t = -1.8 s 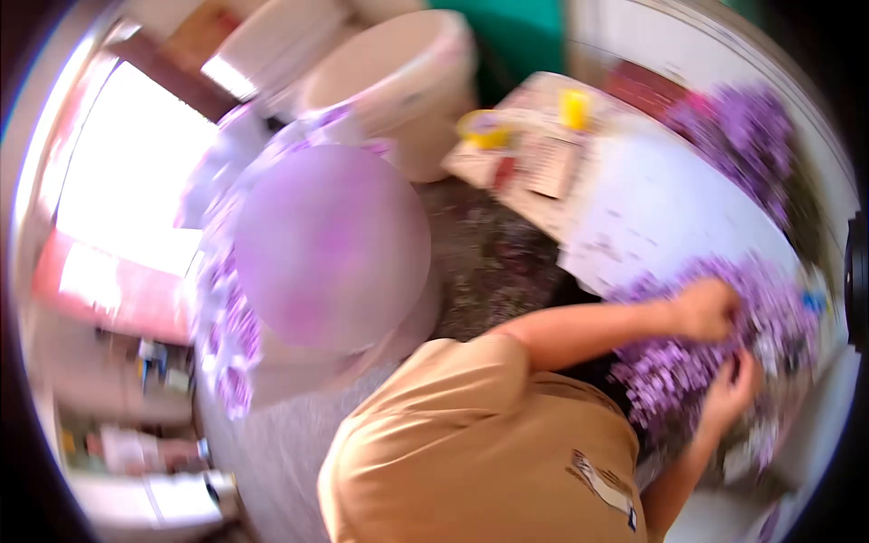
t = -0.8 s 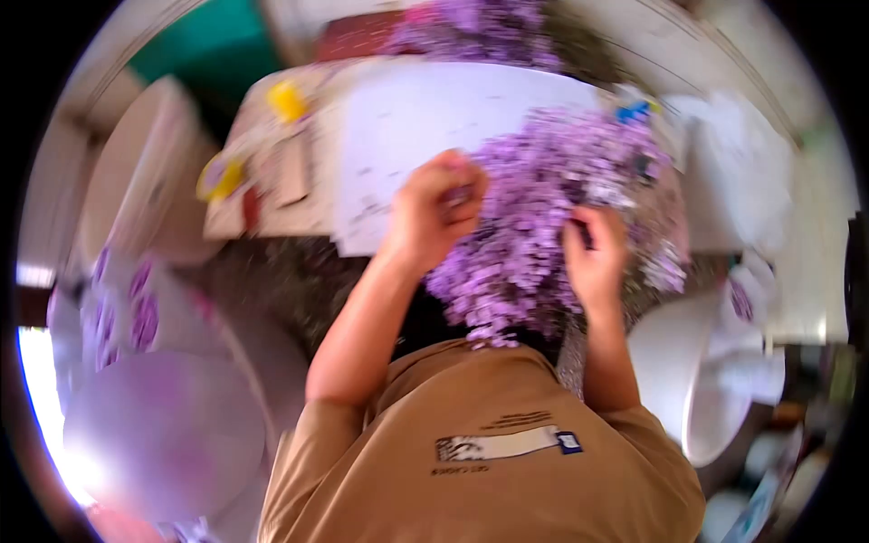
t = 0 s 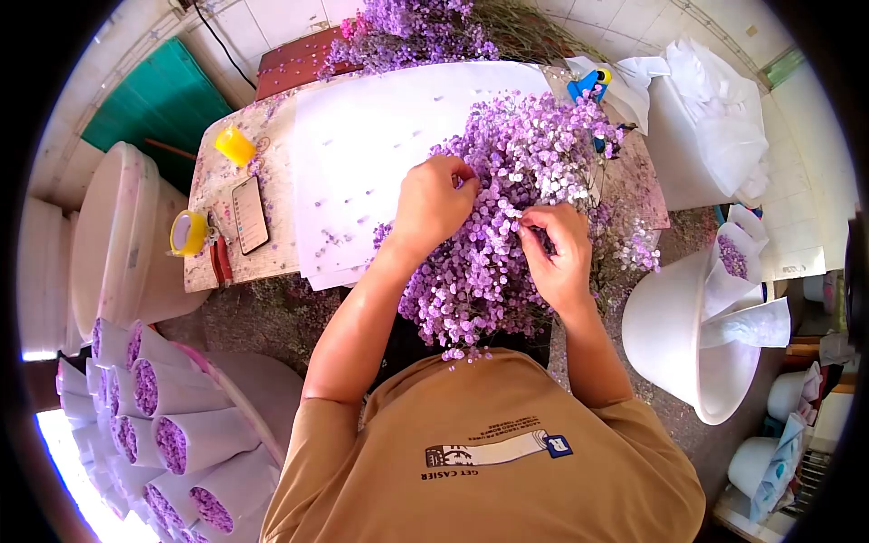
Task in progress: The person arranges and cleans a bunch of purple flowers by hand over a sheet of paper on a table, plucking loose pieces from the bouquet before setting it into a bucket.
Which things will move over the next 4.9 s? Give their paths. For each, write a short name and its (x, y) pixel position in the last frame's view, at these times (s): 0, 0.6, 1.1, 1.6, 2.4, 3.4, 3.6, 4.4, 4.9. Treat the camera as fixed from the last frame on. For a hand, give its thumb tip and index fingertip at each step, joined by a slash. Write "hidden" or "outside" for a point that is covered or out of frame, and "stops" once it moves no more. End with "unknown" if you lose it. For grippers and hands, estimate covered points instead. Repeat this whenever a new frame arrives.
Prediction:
bunch of purple baby's breath flowers: (500, 217) (499, 221) (502, 218) (507, 216) (525, 216) stops
left hand: (477, 181)/(465, 172) (447, 190)/(457, 187) (465, 198)/(460, 193) (516, 191)/(512, 176) (505, 185)/(498, 171) (505, 196)/(504, 209) (507, 220)/(502, 214) (490, 176)/(487, 164) (519, 174)/(512, 169)

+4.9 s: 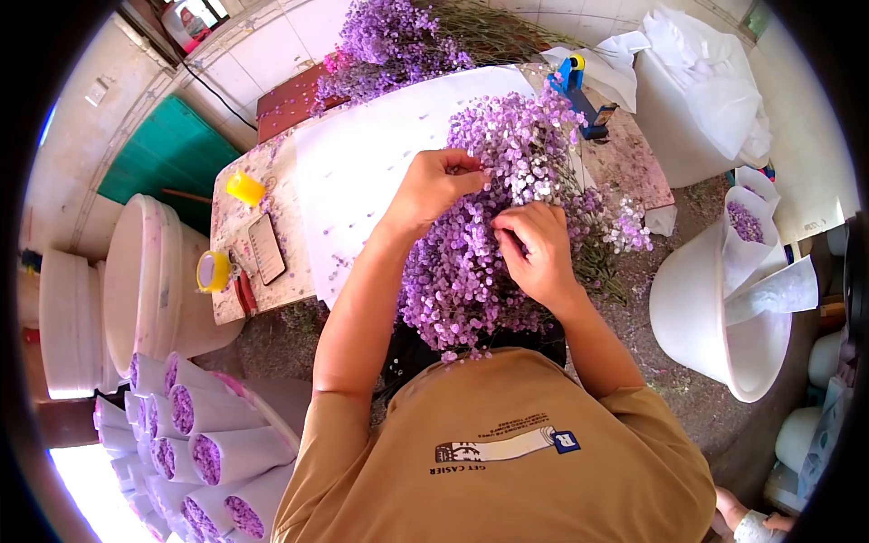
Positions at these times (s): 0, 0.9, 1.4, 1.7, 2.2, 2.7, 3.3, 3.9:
bunch of purple baby's breath flowers: (496, 217) (503, 223) (503, 234) (524, 234) (536, 235) (546, 232) stops
left hand: (487, 178)/(483, 173) (520, 271)/(527, 277) (567, 362)/(573, 353) (572, 251)/(583, 243) (571, 232)/(576, 230) (573, 230)/(578, 227) (578, 228)/(575, 223) (577, 218)/(575, 218)
right hand: (503, 231)/(503, 226) (578, 210)/(581, 193) (572, 239)/(572, 214) (630, 266)/(623, 251) (569, 248)/(571, 240) (566, 228)/(570, 227) (567, 229)/(571, 227) (566, 236)/(571, 230)

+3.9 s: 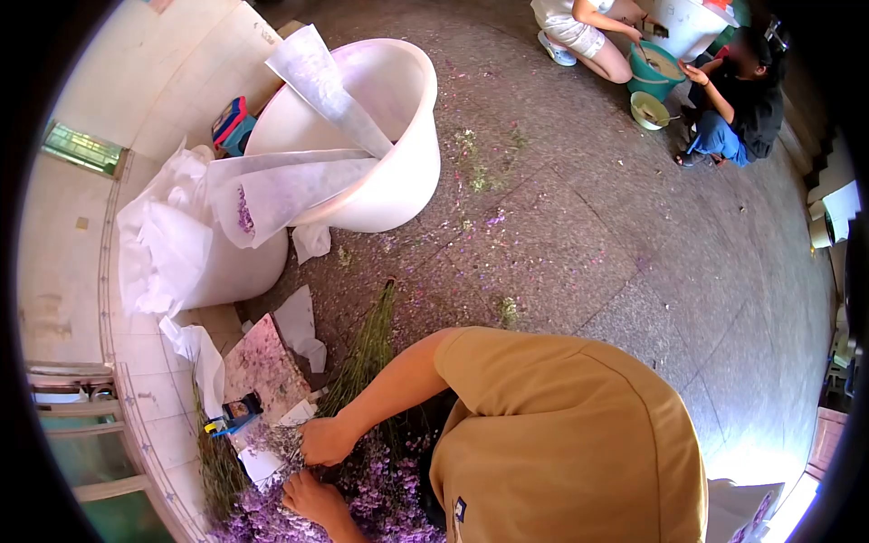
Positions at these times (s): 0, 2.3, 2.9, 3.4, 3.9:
bunch of purple baby's breath flowers: (333, 495) (332, 491) (353, 495) (346, 518) (355, 520)
left hand: (312, 478)/(313, 479) (355, 526)/(359, 529) (450, 526)/(440, 523) (412, 532)/(391, 529) (415, 524)/(394, 522)
right hand: (331, 464)/(326, 455) (335, 470)/(335, 464) (238, 415)/(227, 397) (297, 491)/(282, 471) (358, 502)/(318, 499)

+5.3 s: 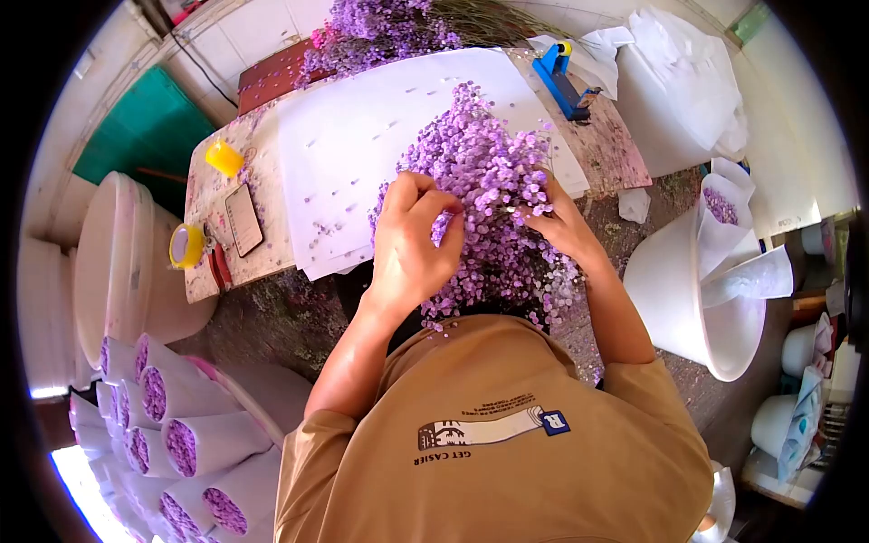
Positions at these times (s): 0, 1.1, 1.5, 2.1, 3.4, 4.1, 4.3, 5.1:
left hand: (458, 221)/(458, 207) (482, 196)/(490, 195) (490, 210)/(487, 198) (479, 201)/(477, 188) (518, 175)/(518, 164) (533, 259)/(547, 250) (524, 245)/(540, 235) (420, 264)/(429, 261)
right hand: (517, 211)/(527, 165) (510, 230)/(533, 166) (510, 234)/(533, 168) (509, 236)/(531, 168) (508, 237)/(531, 171) (515, 234)/(529, 170) (521, 230)/(532, 167) (560, 156)/(552, 143)

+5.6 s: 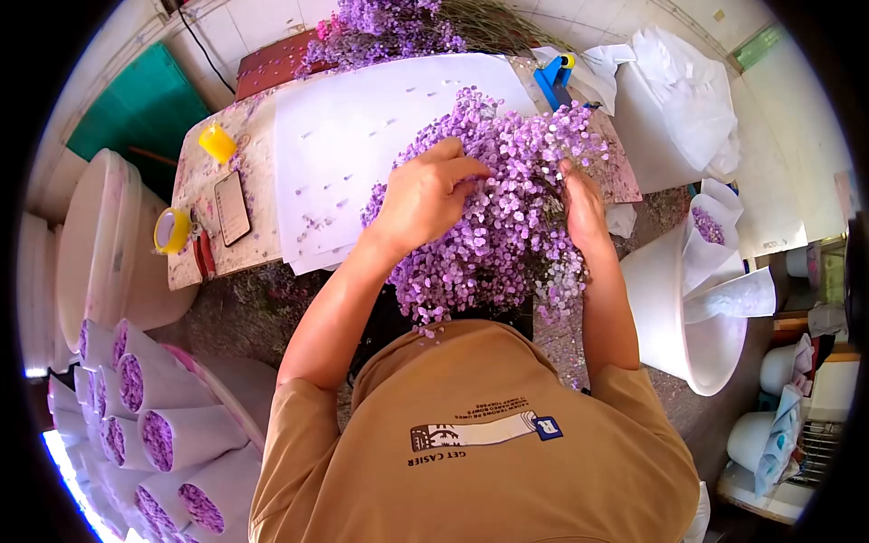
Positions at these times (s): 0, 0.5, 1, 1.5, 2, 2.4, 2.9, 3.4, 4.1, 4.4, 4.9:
bunch of purple baby's breath flowers: (489, 210) (494, 211) (495, 215) (504, 218) stops
left hand: (473, 186)/(483, 176) (466, 169)/(464, 173) (483, 191)/(485, 183) (527, 157)/(524, 158) (515, 139)/(533, 143) (556, 162)/(571, 169) (557, 151)/(551, 135) (556, 149)/(542, 135) (553, 145)/(546, 134) (558, 155)/(563, 168) (561, 157)/(559, 144)

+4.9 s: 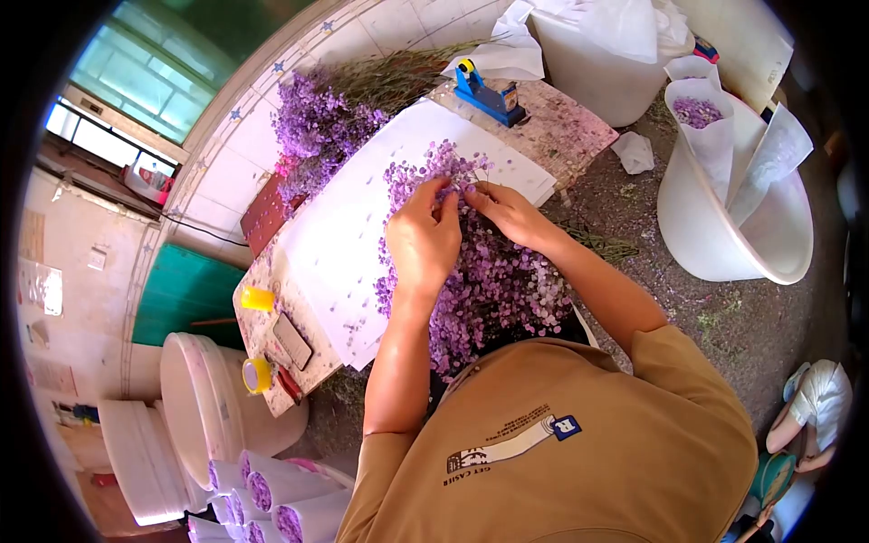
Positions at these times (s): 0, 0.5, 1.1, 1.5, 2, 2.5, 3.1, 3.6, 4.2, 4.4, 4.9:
left hand: (452, 195)/(445, 184) (449, 191)/(444, 188) (449, 203)/(441, 196) (472, 213)/(468, 205) (476, 225)/(466, 213) (463, 185)/(454, 183) (471, 229)/(463, 220) (390, 249)/(411, 259) (371, 228)/(379, 225) (394, 226)/(397, 220) (411, 229)/(406, 221)

